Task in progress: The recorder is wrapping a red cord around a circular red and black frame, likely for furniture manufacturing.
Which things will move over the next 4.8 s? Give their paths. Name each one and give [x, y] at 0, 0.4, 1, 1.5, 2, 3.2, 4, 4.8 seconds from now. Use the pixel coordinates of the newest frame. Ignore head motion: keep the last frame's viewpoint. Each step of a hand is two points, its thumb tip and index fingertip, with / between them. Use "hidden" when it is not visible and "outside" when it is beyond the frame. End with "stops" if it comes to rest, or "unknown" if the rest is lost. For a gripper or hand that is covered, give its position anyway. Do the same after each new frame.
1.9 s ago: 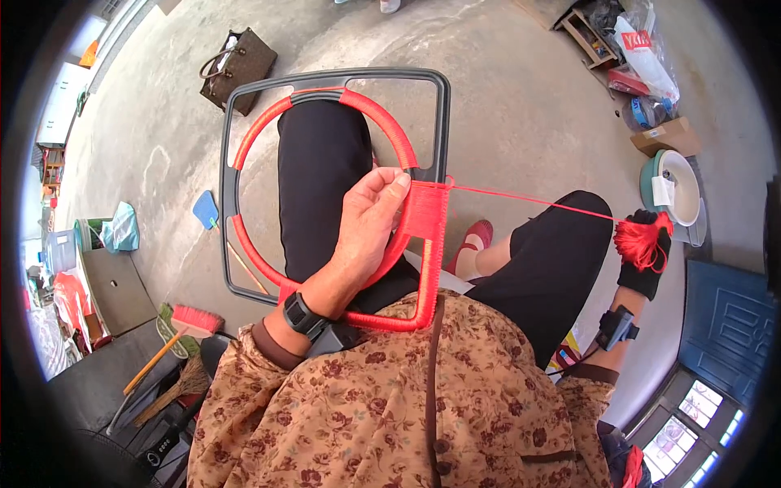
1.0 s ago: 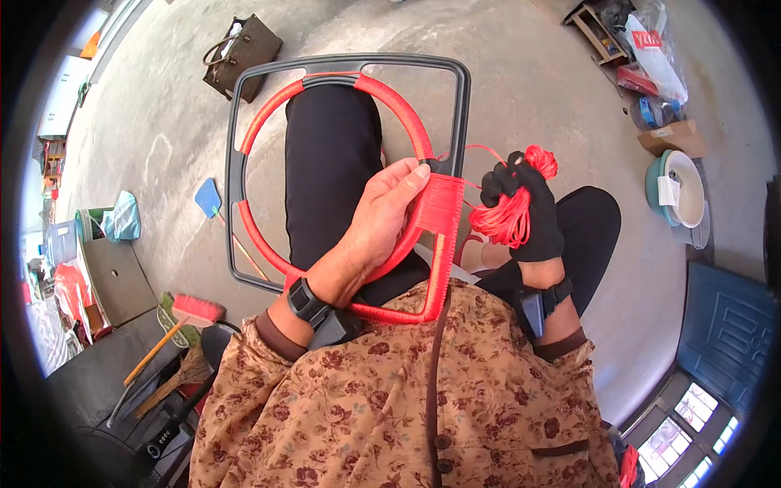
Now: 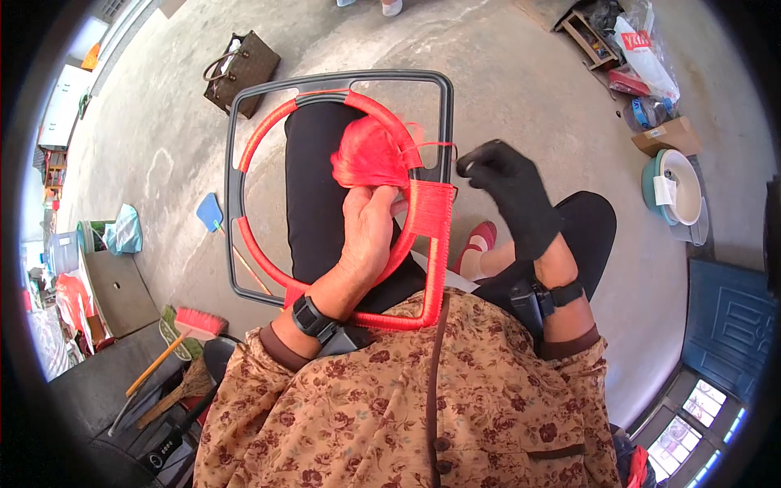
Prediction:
bundle of red cord: [370, 155] [410, 158] [569, 198] [484, 239] [655, 272] [540, 177] [493, 207] [489, 205]
left hand: [394, 182]/[404, 171] [406, 181]/[421, 177] [412, 179]/[414, 173] [425, 184]/[422, 181] [429, 185]/[434, 186] [392, 173]/[393, 158] [402, 169]/[409, 175] [442, 196]/[449, 195]
right hand: [470, 169]/[470, 160] [453, 185]/[450, 165] [528, 185]/[511, 178] [453, 228]/[463, 227] [675, 259]/[667, 246] [546, 188]/[551, 163] [493, 169]/[476, 169] [483, 166]/[481, 177]

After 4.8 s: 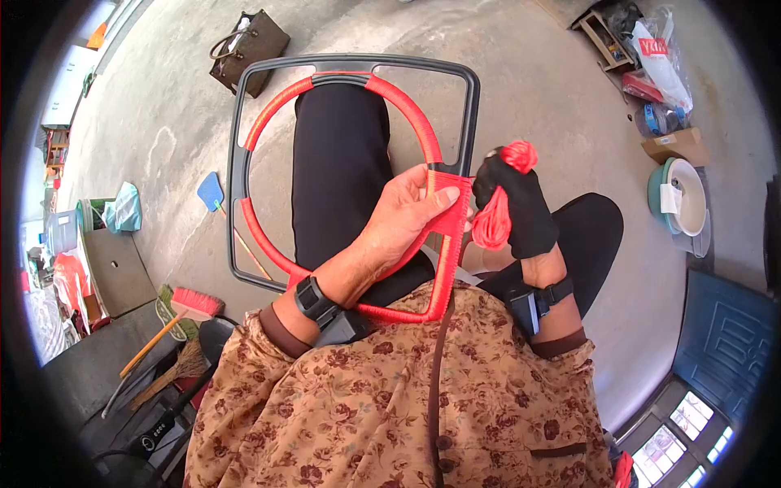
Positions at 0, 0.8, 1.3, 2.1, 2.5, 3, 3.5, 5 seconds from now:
bundle of red cord: [502, 199] [495, 216] [491, 226] [474, 147] [394, 141] [553, 180] [493, 213] [508, 239]
left hand: [456, 186]/[462, 186] [433, 171]/[446, 184] [435, 184]/[443, 196] [434, 169]/[424, 144] [416, 175]/[427, 176] [417, 166]/[424, 156] [427, 174]/[429, 167] [416, 173]/[431, 172]
right hand: [498, 158]/[495, 169] [475, 180]/[473, 188] [476, 187]/[472, 196] [504, 159]/[508, 125] [458, 182]/[449, 162] [545, 177]/[540, 153] [490, 196]/[484, 184] [505, 250]/[503, 229]

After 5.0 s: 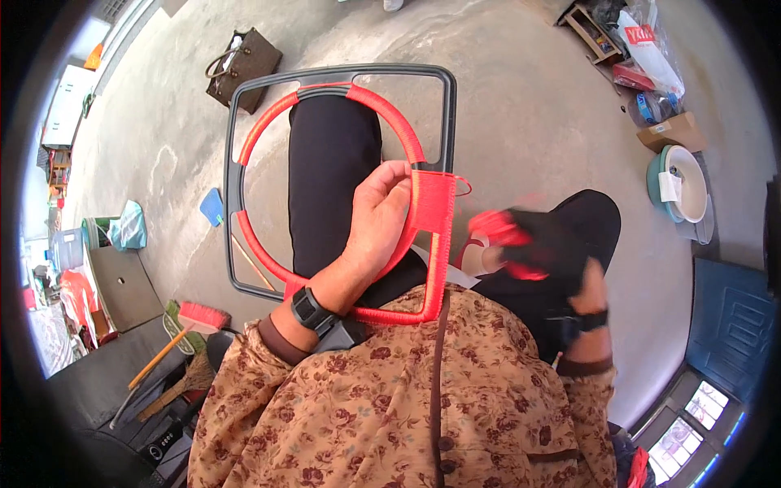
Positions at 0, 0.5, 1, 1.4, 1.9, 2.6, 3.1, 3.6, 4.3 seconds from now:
bundle of red cord: [506, 239] [392, 166] [521, 196] [647, 219] [501, 198] [526, 198] [398, 124] [403, 148] [494, 197]
left hand: [410, 175]/[425, 174] [387, 162]/[389, 139] [407, 164]/[416, 161] [412, 160]/[419, 161] [410, 159]/[421, 164] [426, 170]/[435, 174] [397, 166]/[399, 144] [413, 169]/[423, 162] [415, 163]/[422, 159]
right hand: [503, 250]/[502, 230] [452, 160]/[484, 101] [522, 182]/[529, 166] [641, 197]/[630, 189] [515, 155]/[499, 159] [527, 158]/[518, 162] [485, 147]/[483, 129] [445, 172]/[440, 146] [488, 165]/[472, 157]

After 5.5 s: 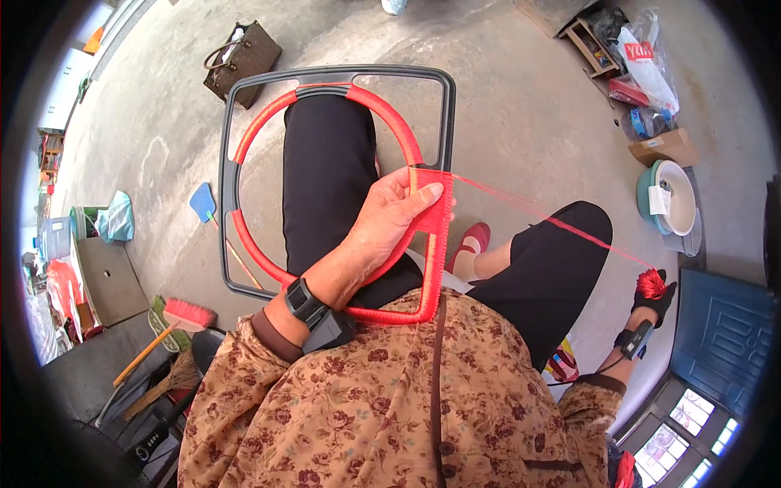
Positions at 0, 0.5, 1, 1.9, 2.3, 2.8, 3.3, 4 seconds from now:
bundle of red cord: [650, 285] [605, 255] [438, 170] [469, 188] [470, 215] [655, 254] [472, 215] [484, 201]
left hand: [436, 180]/[444, 182] [411, 188]/[420, 179] [409, 193]/[395, 160] [410, 180]/[403, 171] [418, 195]/[410, 195] [409, 173]/[410, 176] [403, 169]/[409, 175] [413, 174]/[424, 183]
right hand: [663, 266]/[654, 256] [421, 213]/[419, 170] [431, 176]/[429, 142] [455, 164]/[449, 165] [452, 187]/[449, 190] [661, 254]/[656, 249] [479, 189]/[467, 191] [493, 161]/[484, 171]

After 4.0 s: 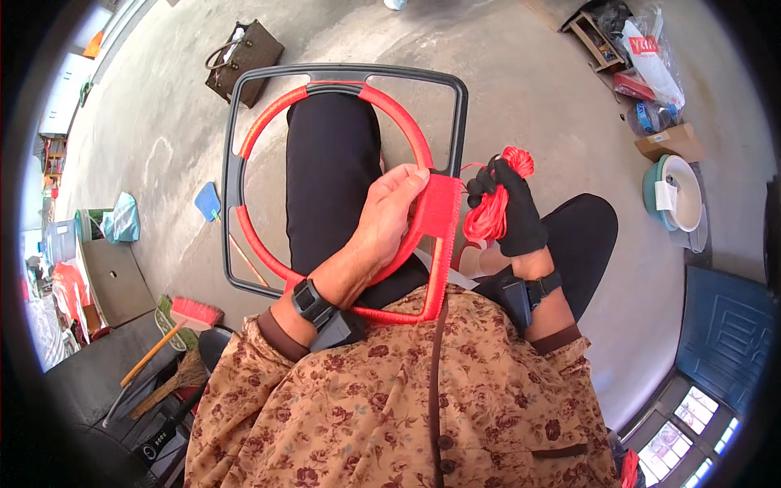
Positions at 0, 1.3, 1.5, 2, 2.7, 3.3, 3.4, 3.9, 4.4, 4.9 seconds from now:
bundle of red cord: [495, 199] [515, 152] [605, 191] [474, 177] [525, 207] [569, 223] [546, 249] [654, 270] [468, 250] [410, 173]
left hand: [423, 171]/[435, 180] [403, 168]/[419, 167] [410, 165]/[421, 162] [410, 166]/[414, 160] [416, 166]/[404, 135] [425, 172]/[422, 172] [428, 174]/[424, 176] [447, 189]/[453, 185] [417, 179]/[433, 178] [402, 183]/[406, 158]
right hand: [505, 159]/[496, 169] [536, 167]/[542, 160] [544, 162]/[540, 156] [452, 163]/[450, 159] [512, 187]/[508, 187] [566, 216]/[559, 198] [554, 241]/[550, 223] [670, 258]/[664, 248] [443, 240]/[443, 200] [424, 183]/[429, 130]

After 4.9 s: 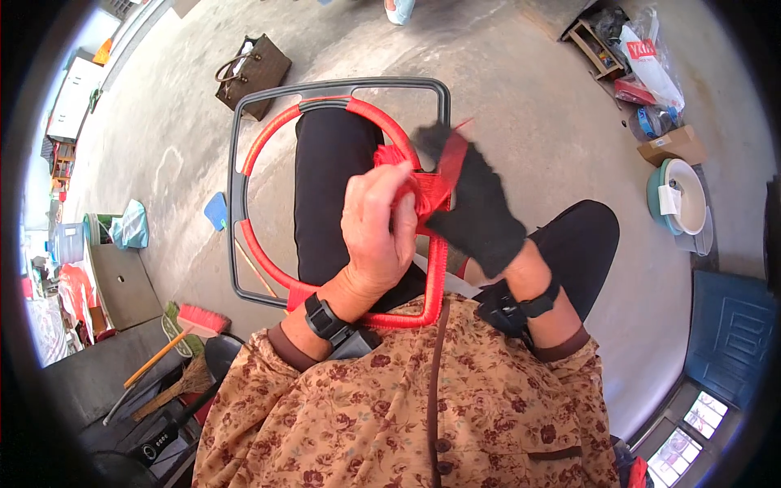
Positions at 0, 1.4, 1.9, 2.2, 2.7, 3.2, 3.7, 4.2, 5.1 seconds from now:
red and black frame with inner ring: [338, 203] [336, 197] [344, 194] [343, 198] [346, 203] [353, 207] [375, 196] [371, 202] [359, 196]
bundle of red cord: [409, 181] [499, 199] [513, 195] [518, 195] [481, 215] [483, 215] [530, 188] [501, 146] [503, 140]
left hand: [400, 190]/[403, 165] [404, 171]/[409, 172] [431, 181]/[443, 172] [420, 185]/[416, 177] [427, 196]/[421, 188] [427, 189]/[425, 189] [444, 182]/[447, 194] [439, 189]/[442, 184] [421, 173]/[435, 175]
right hand: [423, 190]/[425, 140] [501, 171]/[489, 169] [518, 163]/[515, 176] [505, 167]/[502, 164] [466, 190]/[463, 190] [467, 189]/[465, 190] [528, 153]/[524, 145] [484, 123]/[484, 117] [488, 150]/[503, 129]

